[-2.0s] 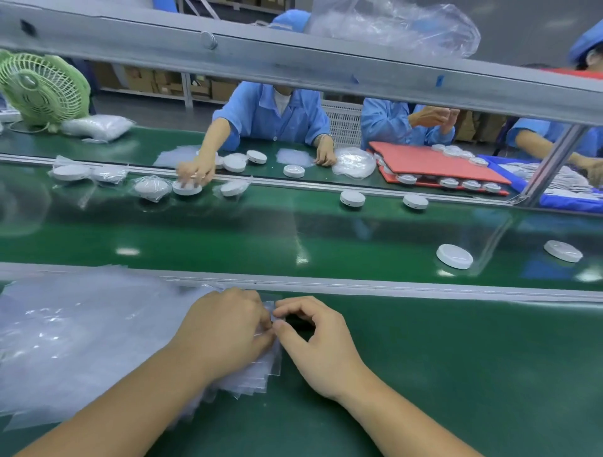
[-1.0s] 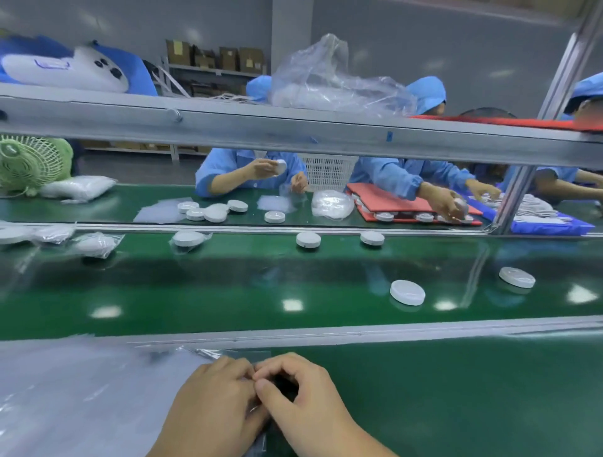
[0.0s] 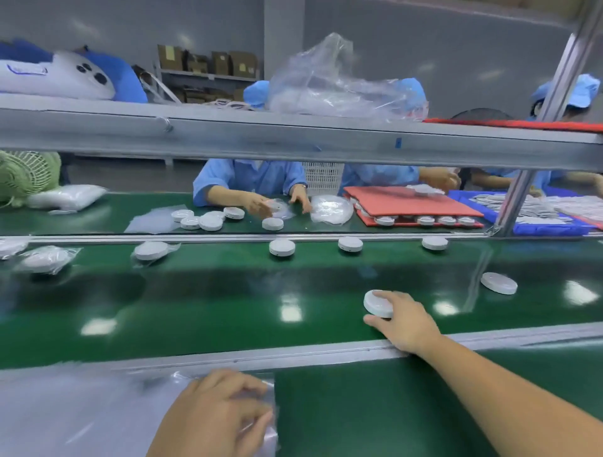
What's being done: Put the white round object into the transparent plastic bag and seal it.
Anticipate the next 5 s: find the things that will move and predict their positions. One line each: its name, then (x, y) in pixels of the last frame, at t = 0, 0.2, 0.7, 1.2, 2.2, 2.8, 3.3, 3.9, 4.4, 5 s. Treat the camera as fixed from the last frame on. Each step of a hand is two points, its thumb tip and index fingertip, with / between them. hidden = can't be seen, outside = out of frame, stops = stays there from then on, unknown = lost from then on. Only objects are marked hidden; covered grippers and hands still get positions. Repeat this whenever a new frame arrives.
white round disc: (379, 303) (360, 303) (335, 299) (271, 410) (306, 276) (143, 316) stops
transparent plastic bag: (258, 400) (255, 408) (226, 426) (225, 446) (290, 276) (143, 316) stops
left hand: (273, 432)/(273, 441) (268, 410)/(268, 417) (264, 398)/(268, 400) (264, 382)/(277, 379) (272, 428)/(272, 404) (274, 425)/(275, 417) (274, 421)/(276, 415) (274, 422)/(277, 409) (274, 420)/(278, 402) (274, 420)/(278, 401)
right hand: (368, 315)/(376, 293) (373, 302)/(369, 291) (340, 307)/(337, 286) (312, 390)/(275, 379) (312, 261)/(309, 265) (304, 340)/(303, 342) (310, 332)/(309, 320) (312, 334)/(310, 338) stops

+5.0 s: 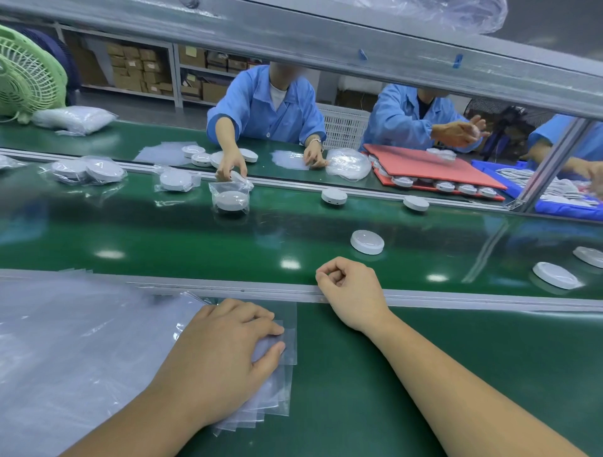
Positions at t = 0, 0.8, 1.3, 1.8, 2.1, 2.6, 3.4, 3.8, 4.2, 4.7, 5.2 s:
white round disc: (367, 242) (367, 242) (367, 242) (286, 252) (298, 301) (261, 309) (246, 299) (263, 328) (296, 216) (303, 211) (303, 211)
white round disc: (556, 275) (556, 275) (556, 275) (556, 275) (556, 275) (556, 275) (556, 275) (556, 275) (556, 275) (390, 254) (348, 310)
transparent plastic bag: hidden (280, 336) (274, 324) (272, 322) (273, 325) (268, 322) (252, 312) (266, 335) (298, 217) (301, 211) (301, 211)
transparent plastic bag: hidden hidden hidden hidden hidden hidden hidden hidden hidden (279, 318) (285, 329)
left hand: (282, 341)/(284, 329) (284, 342)/(283, 333) (284, 343)/(285, 340) (282, 332)/(282, 336) (269, 320)/(269, 323) (302, 350)/(297, 295) (294, 324)/(285, 283) (275, 307)/(280, 297) (286, 349)/(284, 346) (284, 353)/(277, 358) (273, 320)/(276, 326)
right hand: (321, 274)/(320, 281) (321, 275)/(320, 280) (313, 238)/(337, 215) (309, 239)/(306, 242) (324, 301)/(319, 283) (300, 306)/(298, 297) (287, 313)/(287, 281) (274, 310)/(299, 329) (347, 217)/(354, 220) (381, 256)/(402, 248) (346, 294)/(332, 282)

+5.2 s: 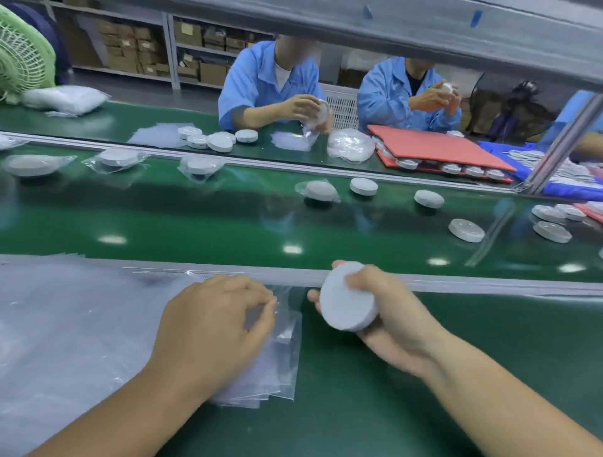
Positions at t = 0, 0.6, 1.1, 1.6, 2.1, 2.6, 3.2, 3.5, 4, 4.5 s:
white round disc: (349, 296) (309, 298) (310, 301) (275, 305) (324, 182) (294, 186) stops
white round disc: (466, 230) (466, 230) (466, 230) (466, 230) (408, 223) (388, 220) (315, 316) (297, 312) (318, 224) (243, 185)
transparent plastic bag: (281, 316) (280, 330) (277, 316) (277, 313) (307, 177) (293, 186) stops
transparent plastic bag: hidden hidden hidden hidden hidden (279, 319) (284, 315) (292, 320) (318, 225) (243, 186)
left hand: (271, 305)/(275, 312) (285, 322)/(286, 321) (273, 296)/(274, 300) (291, 293)/(288, 271) (297, 343)/(296, 344) (297, 352)/(290, 357) (281, 298)/(280, 306) (322, 341)/(322, 290) (288, 309)/(286, 289) (304, 343)/(308, 340)
right hand: (347, 279)/(333, 266) (333, 295)/(319, 288) (334, 300)/(318, 308) (288, 313)/(288, 278) (349, 196)/(342, 195) (391, 218)/(400, 218) (349, 312)/(323, 298) (327, 310)/(332, 296) (349, 196)/(342, 215) (317, 257)/(308, 279)

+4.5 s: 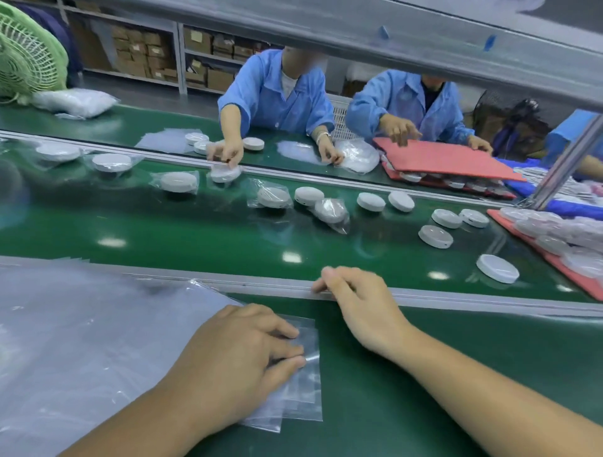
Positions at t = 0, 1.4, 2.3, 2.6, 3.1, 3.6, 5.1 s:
white round disc: (497, 269) (447, 258) (285, 308) (301, 225) (281, 198) stops
white round disc: (435, 236) (435, 236) (435, 236) (372, 227) (340, 222) (310, 308) (250, 202)
transparent plastic bag: hidden (294, 333) (283, 314) (298, 228) (283, 200) stops
transparent plastic bag: hidden hidden hidden hidden (274, 313) (276, 312) (250, 202)
left hand: (308, 359)/(312, 355) (294, 323)/(297, 325) (287, 290)/(292, 276) (297, 323)/(299, 300) (292, 360)/(291, 361) (282, 304)/(287, 299) (292, 350)/(286, 350)
right hand: (323, 270)/(312, 292) (432, 263)/(452, 255) (294, 310)/(291, 292) (324, 206)/(325, 228) (345, 230)/(346, 227) (343, 308)/(321, 293) (300, 311)/(298, 308)

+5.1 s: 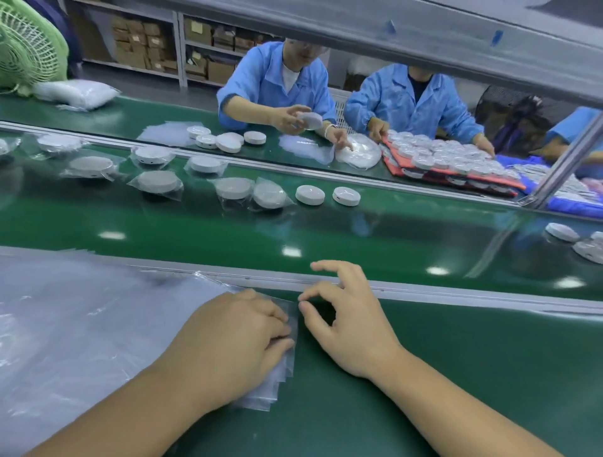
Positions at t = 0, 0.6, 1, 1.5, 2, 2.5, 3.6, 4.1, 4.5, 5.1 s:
left hand: (296, 341)/(290, 342) (284, 313)/(288, 318) (285, 327)/(285, 328) (285, 340)/(287, 331) (287, 337)/(286, 330) stops
right hand: (304, 305)/(301, 302) (297, 312)/(289, 300) (311, 314)/(295, 292) (307, 310)/(299, 307) (306, 308)/(299, 308) (307, 305)/(299, 308) (307, 303)/(301, 307) stops

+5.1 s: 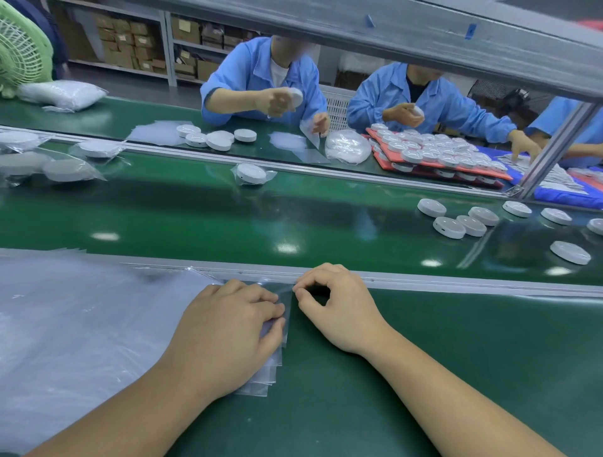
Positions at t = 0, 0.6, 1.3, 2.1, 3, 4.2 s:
white round disc: (449, 227) (449, 227) (449, 227) (449, 227) (355, 215) (251, 285)
transparent plastic bag: (278, 309) (278, 309) (278, 309) (278, 309) (267, 298) (259, 294)
left hand: (280, 324)/(281, 320) (279, 324)/(280, 317) (281, 320)/(281, 315) (282, 320)/(283, 314) (269, 313)/(276, 308) (262, 252)/(263, 243)
right hand: (302, 292)/(295, 297) (301, 291)/(294, 295) (300, 291)/(293, 295) (300, 291)/(294, 296) (352, 219)/(357, 216) (265, 261)/(277, 266)

